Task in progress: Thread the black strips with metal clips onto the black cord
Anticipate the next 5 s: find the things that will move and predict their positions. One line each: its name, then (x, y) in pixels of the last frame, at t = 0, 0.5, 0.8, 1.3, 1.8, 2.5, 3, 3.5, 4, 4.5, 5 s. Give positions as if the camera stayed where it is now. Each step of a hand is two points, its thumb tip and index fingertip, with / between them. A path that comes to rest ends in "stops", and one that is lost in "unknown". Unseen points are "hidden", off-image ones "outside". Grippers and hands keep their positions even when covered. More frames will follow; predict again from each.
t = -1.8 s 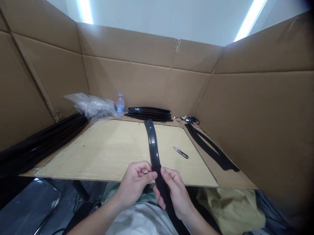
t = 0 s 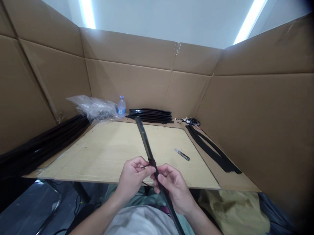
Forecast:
long curved black strip: (156, 173) (159, 175) (158, 173) (154, 173) (157, 176) (157, 174) (153, 172) (158, 180) (155, 174) stops
thin black cord: (148, 166) (150, 169) (146, 184) (147, 172) (146, 173) (146, 170) (147, 169) (148, 176) (146, 169) (148, 172) (148, 176)
left hand: (156, 168)/(148, 171) (156, 172)/(148, 175) (152, 166)/(143, 172) (159, 178)/(147, 177) (157, 174)/(145, 177) (157, 173)/(145, 174) (158, 184)/(147, 173) (159, 181)/(148, 180) (160, 179)/(153, 172) (158, 174)/(146, 177) (161, 184)/(149, 181)
right hand: (159, 176)/(157, 171) (155, 183)/(162, 179) (163, 172)/(164, 177) (152, 192)/(154, 179) (155, 185)/(164, 184) (154, 182)/(161, 179) (156, 182)/(154, 169) (153, 189)/(164, 185) (156, 180)/(154, 171) (162, 177)/(164, 183) (153, 192)/(152, 180)

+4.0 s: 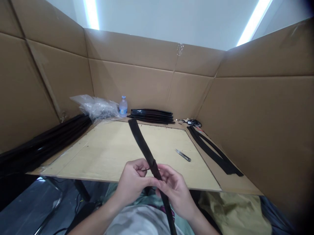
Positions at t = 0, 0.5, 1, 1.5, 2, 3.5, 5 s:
thin black cord: (148, 169) (150, 172) (150, 176) (150, 176) (148, 173) (148, 173) (153, 169)
left hand: (161, 179)/(154, 172) (160, 174)/(148, 177) (163, 184)/(150, 181) (160, 178)/(149, 179) (164, 181)/(159, 177) (162, 188)/(155, 176) (158, 169)/(156, 176)
right hand: (158, 180)/(155, 171) (164, 177)/(165, 183) (154, 192)/(154, 180) (158, 184)/(165, 187) (157, 184)/(161, 183) (160, 181)/(158, 182) (164, 169)/(162, 179)

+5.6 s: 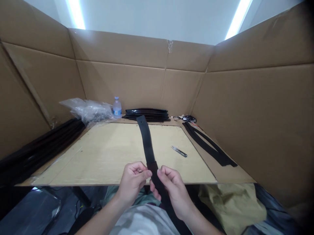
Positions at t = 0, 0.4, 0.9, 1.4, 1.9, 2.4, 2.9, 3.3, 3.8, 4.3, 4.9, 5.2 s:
long curved black strip: (155, 176) (155, 175) (154, 172) (157, 174) (159, 175) (156, 169) (153, 171) (156, 174) (154, 172) (156, 172) (153, 172) (156, 175)
thin black cord: (148, 170) (147, 166) (146, 164) (148, 167) (150, 170) (146, 167) (144, 174) (146, 176) (144, 168) (145, 173) (145, 174) (145, 176)
left hand: (153, 170)/(145, 176) (149, 164)/(142, 172) (153, 166)/(145, 167) (152, 168)/(145, 169) (155, 170)/(146, 173) (156, 174)/(148, 169) (159, 180)/(151, 176) (159, 179)/(149, 179) (153, 169)/(144, 172) (156, 175)/(145, 176) (160, 186)/(148, 177) (159, 181)/(147, 181)
right hand: (158, 169)/(159, 182) (158, 169)/(155, 177) (151, 174)/(150, 164) (157, 166)/(157, 173) (159, 162)/(156, 174) (160, 168)/(160, 172) (154, 189)/(153, 178) (153, 189)/(162, 181) (158, 173)/(159, 175) (153, 182)/(158, 179) (153, 194)/(153, 173) (153, 193)/(163, 181)

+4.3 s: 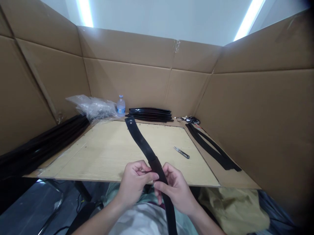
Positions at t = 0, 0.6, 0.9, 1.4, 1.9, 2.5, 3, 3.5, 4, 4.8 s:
thin black cord: (148, 172) (148, 173) (148, 175) (148, 164) (148, 171) (153, 193) (154, 193) (150, 163) (148, 169) (150, 167)
left hand: (159, 174)/(148, 175) (163, 186)/(151, 176) (162, 181)/(150, 179) (154, 164)/(148, 169) (160, 173)/(154, 174) (160, 171)/(156, 174) (157, 167)/(153, 172) (153, 163)/(148, 169) (157, 174)/(156, 169) (156, 167)/(151, 173)
right hand: (156, 181)/(161, 178) (156, 193)/(156, 172) (155, 192)/(166, 181) (161, 169)/(161, 172) (155, 180)/(161, 178) (163, 164)/(160, 177) (162, 162)/(159, 173) (161, 167)/(160, 176) (154, 183)/(157, 176) (160, 166)/(159, 177)

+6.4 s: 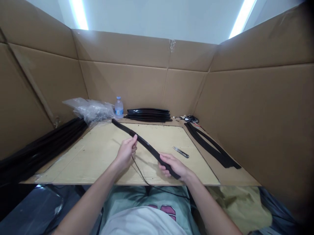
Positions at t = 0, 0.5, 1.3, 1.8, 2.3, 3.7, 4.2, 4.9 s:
long curved black strip: (146, 144) (131, 168) (84, 162) (50, 164) (48, 155) (145, 135) (144, 136) (144, 138)
thin black cord: (145, 180) (146, 179) (132, 181) (124, 168) (103, 177) (151, 171) (151, 172) (151, 175)
left hand: (137, 137)/(134, 146) (127, 133)/(125, 141) (93, 138)/(87, 152) (60, 129)/(60, 149) (55, 128)/(56, 149) (141, 130)/(140, 133) (140, 130)/(135, 137) (137, 128)/(135, 136)
right hand: (160, 156)/(154, 156) (156, 169)/(150, 177) (152, 150)/(147, 147) (152, 196)/(147, 190) (157, 203)/(151, 200) (152, 139)/(148, 145) (149, 143)/(152, 145) (149, 144)/(148, 143)

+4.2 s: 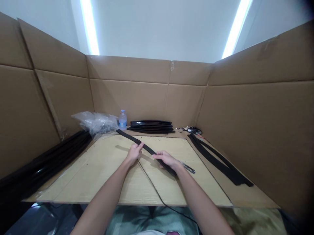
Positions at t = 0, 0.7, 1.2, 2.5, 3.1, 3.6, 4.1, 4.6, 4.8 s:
right hand: (152, 156)/(156, 159) (153, 158)/(152, 156) (153, 157)/(156, 156) (152, 161)/(155, 158) (152, 159)/(155, 155) stops

